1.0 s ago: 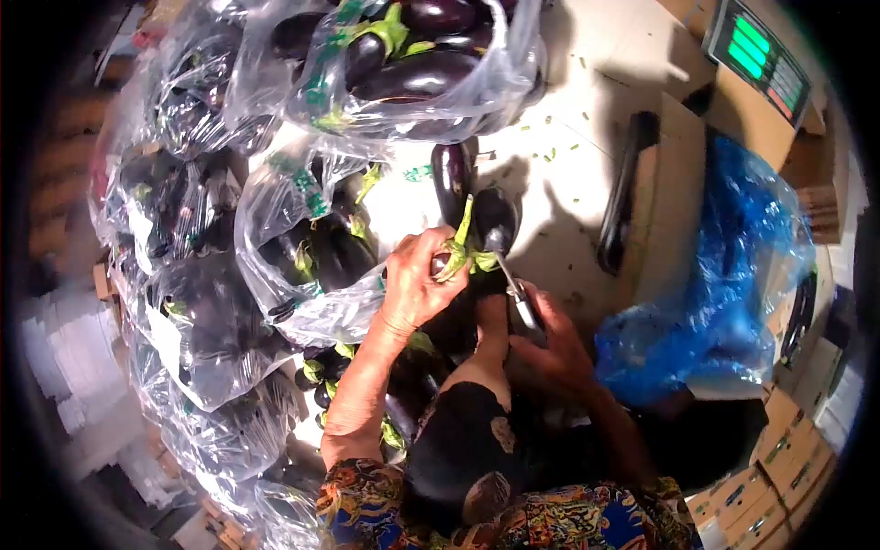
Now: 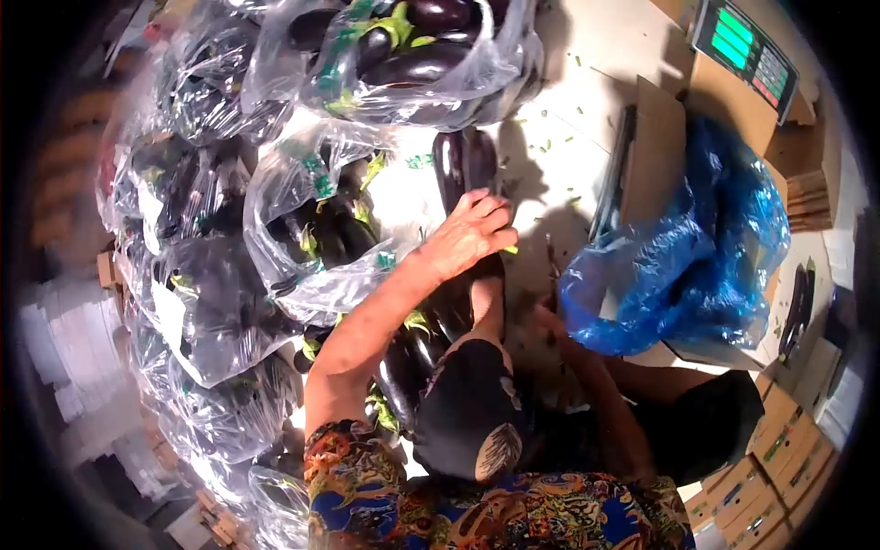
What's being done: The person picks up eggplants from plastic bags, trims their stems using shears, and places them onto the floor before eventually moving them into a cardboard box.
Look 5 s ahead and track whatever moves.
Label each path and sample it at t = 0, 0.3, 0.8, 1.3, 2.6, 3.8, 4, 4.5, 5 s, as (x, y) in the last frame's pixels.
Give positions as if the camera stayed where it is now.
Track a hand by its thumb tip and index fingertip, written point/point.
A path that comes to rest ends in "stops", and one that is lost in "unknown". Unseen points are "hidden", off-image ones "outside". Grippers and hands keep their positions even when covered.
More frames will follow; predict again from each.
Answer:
metal shears: (554, 282) (547, 293) (539, 282) (531, 267) (569, 290) (588, 288) (588, 289) (581, 282) hidden
slender purple eggplant: (484, 220) (474, 157) (494, 165) (494, 165) (494, 165) hidden hidden hidden (562, 233)
purple eggplant with long green stem: (352, 184) (352, 184) (354, 183) (412, 203) (545, 168) (530, 154) (528, 155) (518, 160) (518, 160)
left hand: (498, 245)/(508, 235) (431, 205)/(447, 173) (381, 170)/(364, 167) (431, 234)/(431, 237) (562, 173)/(532, 148) (549, 154)/(523, 127) (541, 152)/(528, 121) (574, 233)/(571, 229) (544, 220)/(536, 202)
right hand: (538, 315)/(544, 303) (536, 317)/(544, 306) (528, 305)/(532, 294) (516, 299)/(525, 276) (560, 307)/(561, 300) (570, 309)/(574, 298) (571, 308)/(575, 296) (570, 303)/(574, 289) (565, 304)/(570, 288)

